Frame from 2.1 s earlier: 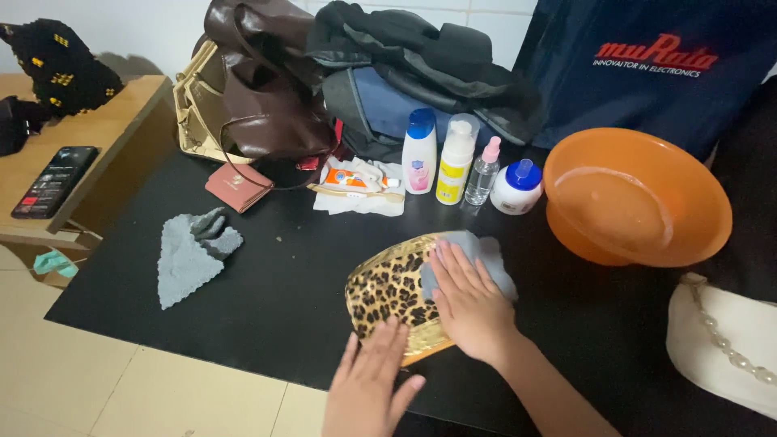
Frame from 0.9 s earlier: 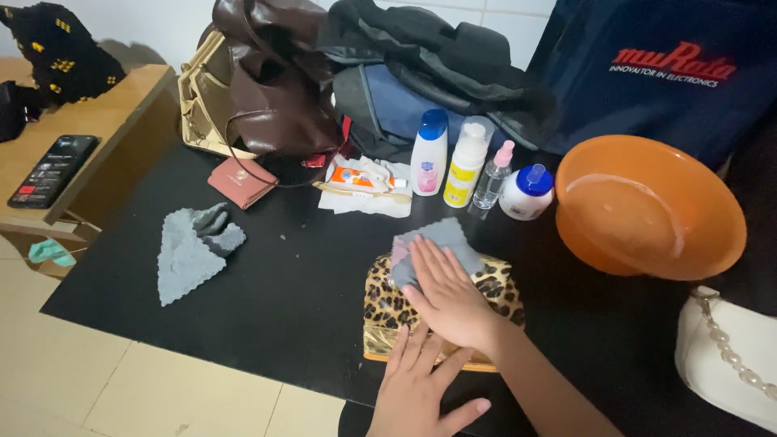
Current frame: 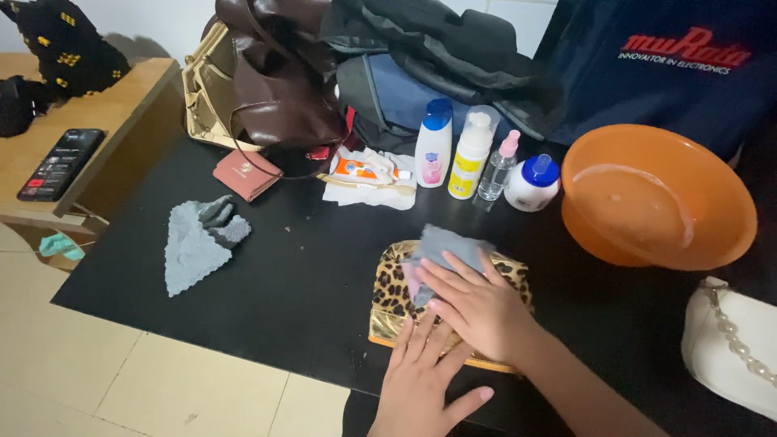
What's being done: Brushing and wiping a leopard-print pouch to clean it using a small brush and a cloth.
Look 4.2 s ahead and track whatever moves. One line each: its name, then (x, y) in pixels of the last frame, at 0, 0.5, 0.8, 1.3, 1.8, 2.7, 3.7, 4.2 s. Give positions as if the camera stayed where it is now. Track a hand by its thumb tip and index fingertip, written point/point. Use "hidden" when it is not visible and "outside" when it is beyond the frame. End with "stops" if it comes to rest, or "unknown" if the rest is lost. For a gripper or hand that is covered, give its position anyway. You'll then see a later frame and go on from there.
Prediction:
leopard-print pouch with gold trim: (449, 303) (452, 299) (453, 302) (459, 321) (456, 324) (414, 270) (425, 280) (435, 277)
gray and pink wiping cloth: (441, 260) (435, 272) (405, 280) (408, 321) (527, 348) (466, 253) (487, 331) (417, 303)
left hand: (491, 387)/(479, 336) (489, 390)/(472, 338) (485, 395)/(474, 345) (372, 337)/(377, 309) (398, 342)/(391, 309) (366, 311)/(356, 282) (353, 303)/(362, 292) (394, 342)/(368, 303)
right hand: (435, 306)/(419, 273) (426, 312)/(406, 282) (406, 303)/(379, 293) (407, 371)/(380, 338) (532, 416)/(503, 364) (436, 277)/(441, 244) (510, 357)/(475, 337) (420, 350)/(405, 314)

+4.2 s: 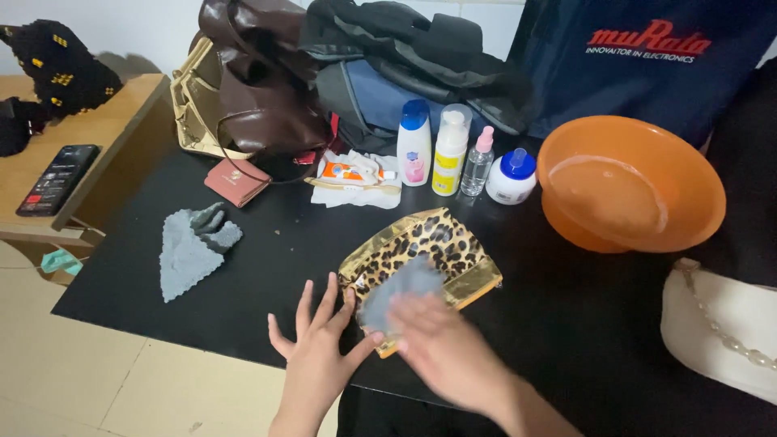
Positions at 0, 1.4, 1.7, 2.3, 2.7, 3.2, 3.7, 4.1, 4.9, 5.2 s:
gray and pink wiping cloth: (401, 295) (447, 229) (395, 233) (459, 235) (397, 295) (402, 259) (445, 229) (355, 261) (366, 257) (434, 221)
left hand: (380, 333)/(356, 298) (389, 341)/(351, 288) (394, 333)/(353, 291) (402, 326)/(349, 288) (394, 343)/(356, 290) (405, 335)/(354, 289) (407, 336)/(356, 297) (401, 340)/(360, 291) (408, 336)/(362, 298) (406, 334)/(358, 295)
right hand: (404, 339)/(389, 306) (412, 265)/(429, 229) (366, 283)/(371, 245) (454, 266)/(446, 247) (397, 336)/(380, 323) (381, 292)/(375, 267) (422, 264)/(426, 229) (353, 294)/(334, 282) (379, 290)/(365, 276) (420, 246)/(429, 218)

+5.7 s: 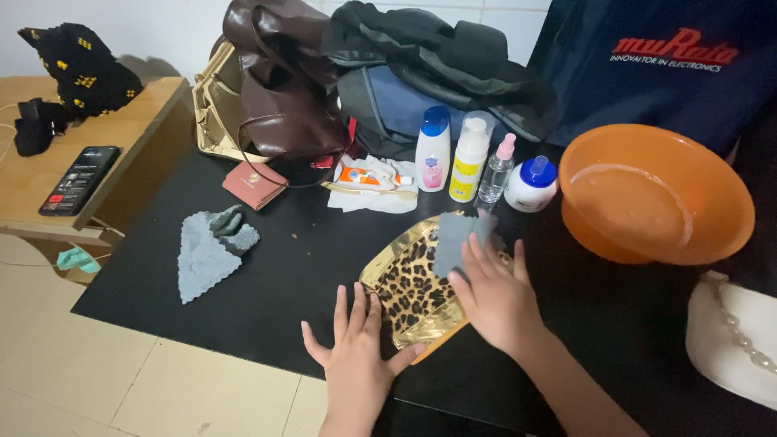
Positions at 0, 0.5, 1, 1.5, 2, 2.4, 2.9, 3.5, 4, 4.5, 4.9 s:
leopard-print pouch with gold trim: (431, 283) (430, 281) (431, 282) (431, 281) (434, 282) (434, 285) (445, 274) (449, 301) (447, 300) (456, 308) (449, 307)
gray and pink wiping cloth: (463, 243) (468, 277) (490, 282) (489, 277) (496, 279) (498, 283) (423, 344) (390, 281) (440, 274) (399, 286) (421, 252)
left hand: (423, 344)/(375, 302) (423, 343)/(373, 302) (422, 345)/(374, 302) (422, 346)/(375, 301) (423, 352)/(378, 299) (416, 358)/(378, 300) (438, 383)/(398, 308) (459, 310)/(410, 269) (487, 320)/(454, 274) (438, 341)/(409, 287) (491, 284)/(443, 237)
right hand: (452, 276)/(464, 244) (483, 304)/(469, 280) (496, 315)/(487, 285) (484, 314)/(484, 283) (474, 321)/(478, 285) (485, 320)/(484, 291) (456, 347)/(441, 305) (480, 355)/(465, 344) (484, 358)/(477, 352) (488, 360)/(488, 332) (486, 364)/(491, 343)

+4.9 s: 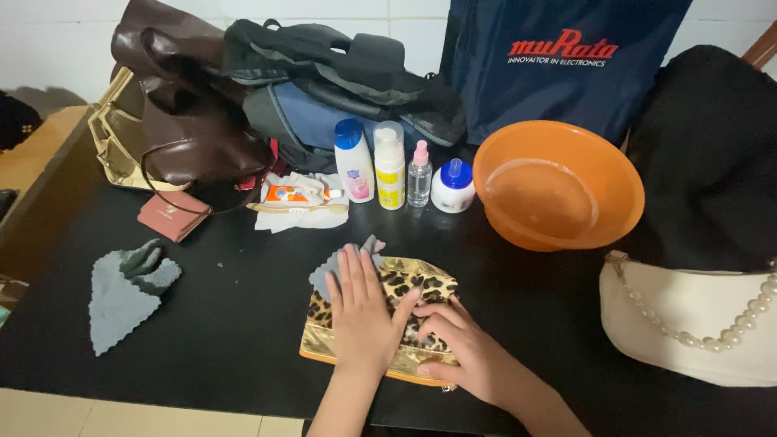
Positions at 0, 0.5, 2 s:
gray and pink wiping cloth: (346, 267) (400, 273) (610, 228)
left hand: (417, 291)/(367, 249) (431, 309)/(415, 265) (325, 348)/(335, 341)
right hand: (421, 371)/(423, 348) (419, 369)/(416, 339) (625, 242)/(633, 210)

